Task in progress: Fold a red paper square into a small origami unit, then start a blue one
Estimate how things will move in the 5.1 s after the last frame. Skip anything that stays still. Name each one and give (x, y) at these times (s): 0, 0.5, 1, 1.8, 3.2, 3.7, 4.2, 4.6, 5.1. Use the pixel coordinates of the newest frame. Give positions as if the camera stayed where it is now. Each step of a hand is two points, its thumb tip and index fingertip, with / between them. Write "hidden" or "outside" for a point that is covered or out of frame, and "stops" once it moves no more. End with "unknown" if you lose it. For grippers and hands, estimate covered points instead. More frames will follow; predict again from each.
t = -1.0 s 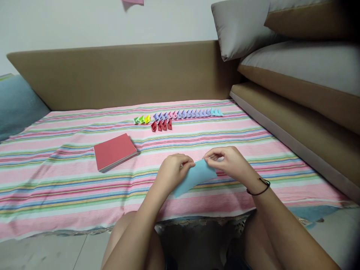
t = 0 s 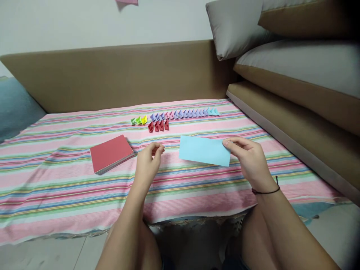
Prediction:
light blue paper square: (205, 151) (188, 150) (196, 155) (189, 155) (190, 156) (189, 167) (190, 162) (185, 167) (171, 173)
left hand: (164, 147)/(167, 150) (185, 150)/(184, 150) (190, 154)/(191, 151) (187, 154)/(185, 152) (185, 153)/(182, 160) (177, 149)/(177, 150) (183, 151)/(184, 153) (176, 151)/(176, 157) (152, 152)/(155, 154)
right hand: (223, 143)/(224, 142) (208, 149)/(207, 153) (194, 165)/(187, 168) (199, 160)/(195, 161) (199, 157)/(197, 160) (195, 164)/(199, 171) (196, 160)/(196, 165) (191, 164)/(195, 170) (177, 167)/(184, 175)

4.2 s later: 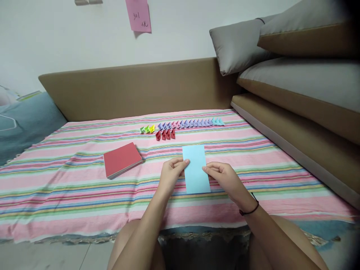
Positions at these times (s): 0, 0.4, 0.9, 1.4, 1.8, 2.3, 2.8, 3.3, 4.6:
light blue paper square: (196, 170) (191, 174) (177, 180) (181, 162) (198, 164) (206, 167) (202, 162) (206, 164) (206, 157)
left hand: (189, 159)/(190, 161) (183, 159)/(182, 165) (161, 159)/(163, 161) (177, 166)/(179, 159) (203, 166)/(199, 157) (211, 167)/(210, 162) (192, 156)/(197, 156) (197, 159)/(200, 160) (199, 170)/(207, 165)
right hand: (201, 168)/(202, 173) (196, 171)/(200, 178) (184, 175)/(189, 182) (185, 165)/(188, 167) (199, 165)/(199, 169) (204, 172)/(206, 176) (219, 157)/(218, 162) (211, 160)/(206, 162) (216, 163)/(218, 145)

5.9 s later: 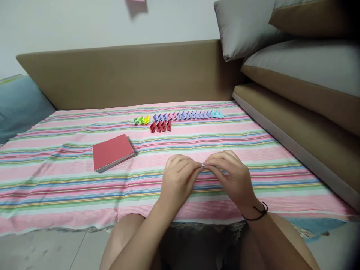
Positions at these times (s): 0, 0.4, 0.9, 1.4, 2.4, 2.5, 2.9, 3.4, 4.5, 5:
light blue paper square: (203, 165) (200, 162) (202, 163) (199, 166) (199, 166) (201, 164) (204, 162) (207, 160) (195, 161) (196, 160)
left hand: (201, 170)/(204, 166) (180, 157)/(181, 159) (192, 163)/(193, 164) (194, 165)/(195, 165) (187, 161)/(191, 161) (179, 158)/(184, 158) (195, 166)/(200, 161) (165, 151)/(169, 152) (183, 155)/(183, 157) (187, 156)/(182, 152)
right hand: (208, 166)/(204, 167) (221, 156)/(217, 159) (214, 159)/(209, 159) (205, 164)/(202, 164) (211, 162)/(208, 165) (217, 160)/(214, 163) (205, 166)/(202, 168) (223, 157)/(221, 159) (225, 152)/(218, 147) (205, 161)/(203, 168)

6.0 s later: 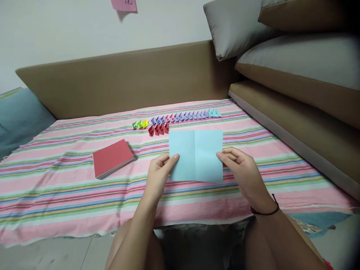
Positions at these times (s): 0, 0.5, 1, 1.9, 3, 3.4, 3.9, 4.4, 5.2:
light blue paper square: (196, 156) (197, 162) (203, 142) (181, 154) (206, 163) (207, 163) (207, 164) (206, 164) (199, 164)
left hand: (179, 155)/(180, 162) (178, 157)/(180, 153) (172, 158)/(189, 144) (184, 156)/(183, 148) (201, 168)/(196, 159) (200, 167)/(197, 161) (199, 167)/(197, 161) (199, 166)/(197, 162) (192, 164)/(188, 159)
right hand: (218, 154)/(219, 156) (216, 158)/(218, 156) (218, 153)/(219, 154) (207, 175)/(189, 170) (206, 162)/(208, 156) (205, 163)/(208, 155) (205, 163)/(209, 155) (204, 164)/(209, 156) (207, 163)/(210, 153)

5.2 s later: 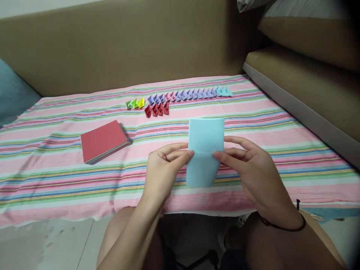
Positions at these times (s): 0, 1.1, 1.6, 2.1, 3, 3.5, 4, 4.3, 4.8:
light blue paper square: (205, 152) (204, 158) (205, 161) (205, 163) (205, 162) (199, 156) (194, 150) (190, 148) (187, 144)
left hand: (195, 152)/(190, 146) (196, 157)/(191, 151) (198, 160)/(193, 154) (198, 163)/(194, 159) (194, 162)/(193, 158) (189, 150)/(186, 148) (185, 146)/(182, 145) (181, 144)/(179, 143) (178, 142)/(177, 141)
right hand: (216, 152)/(219, 139) (213, 153)/(210, 158) (220, 148)/(219, 156) (226, 144)/(231, 155) (236, 141)/(234, 147) (207, 153)/(206, 166) (201, 159)/(201, 174) (197, 163)/(194, 172) (195, 166)/(193, 174)

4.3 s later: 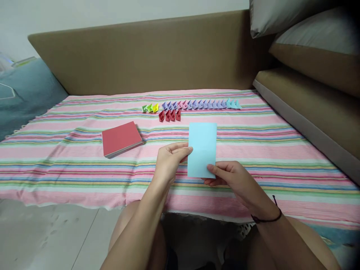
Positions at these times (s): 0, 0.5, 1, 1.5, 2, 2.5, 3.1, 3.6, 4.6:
light blue paper square: (202, 151) (199, 148) (212, 151) (210, 158) (209, 159) (206, 160) (210, 147) (203, 156) (215, 147)
left hand: (195, 147)/(192, 146) (192, 144)/(190, 144) (204, 152)/(199, 151) (207, 158)/(211, 158) (177, 141)/(184, 140) (200, 154)/(202, 157) (196, 144)/(197, 146) (204, 150)/(200, 159) (213, 162)/(208, 156)
right hand: (207, 165)/(203, 173) (205, 167)/(202, 175) (224, 149)/(222, 151) (214, 159)/(210, 160) (220, 161)/(215, 163) (219, 160)/(213, 162) (219, 153)/(214, 158) (221, 153)/(210, 159) (225, 150)/(219, 153)

